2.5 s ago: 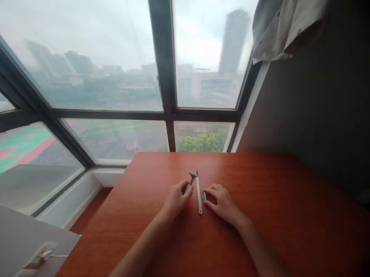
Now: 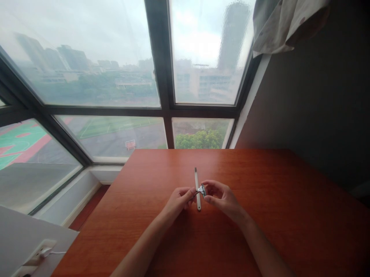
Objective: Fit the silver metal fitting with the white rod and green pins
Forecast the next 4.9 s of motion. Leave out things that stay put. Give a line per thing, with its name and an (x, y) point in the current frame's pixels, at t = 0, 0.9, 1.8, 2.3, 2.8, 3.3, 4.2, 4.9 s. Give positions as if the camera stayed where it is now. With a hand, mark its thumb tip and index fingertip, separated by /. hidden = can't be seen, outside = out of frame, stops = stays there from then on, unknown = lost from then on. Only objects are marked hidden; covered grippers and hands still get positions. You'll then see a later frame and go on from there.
silver razor handle: (195, 193) (195, 193) (186, 185) (186, 185) (185, 181) (184, 181) (188, 183) (187, 183)
white toothbrush-like rod: (197, 189) (197, 189) (197, 189) (197, 189) (197, 189) (195, 188) (214, 175) (206, 183)
green razor cartridge: (203, 190) (204, 191) (202, 179) stops
left hand: (196, 188)/(196, 203) (196, 188)/(194, 203) (187, 181)/(186, 188) (187, 181)/(187, 188) (188, 182)/(186, 182) (186, 181)/(186, 181) (190, 184)/(193, 183) (187, 183)/(190, 183)
right hand: (205, 199)/(202, 186) (206, 199)/(203, 185) (205, 184)/(201, 178) (205, 182)/(201, 177) (203, 181)/(203, 183) (194, 188)/(199, 188) (219, 179)/(212, 181) (211, 186)/(203, 185)

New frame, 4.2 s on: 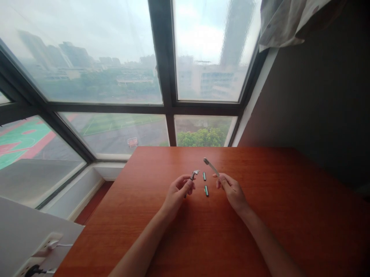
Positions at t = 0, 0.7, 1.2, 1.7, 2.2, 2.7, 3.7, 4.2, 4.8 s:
white toothbrush-like rod: (217, 173) (209, 181) stops
right hand: (222, 176)/(214, 179) (214, 184)/(206, 183) (213, 183)/(206, 183) (215, 182)/(208, 180) (215, 182)/(208, 181) stops

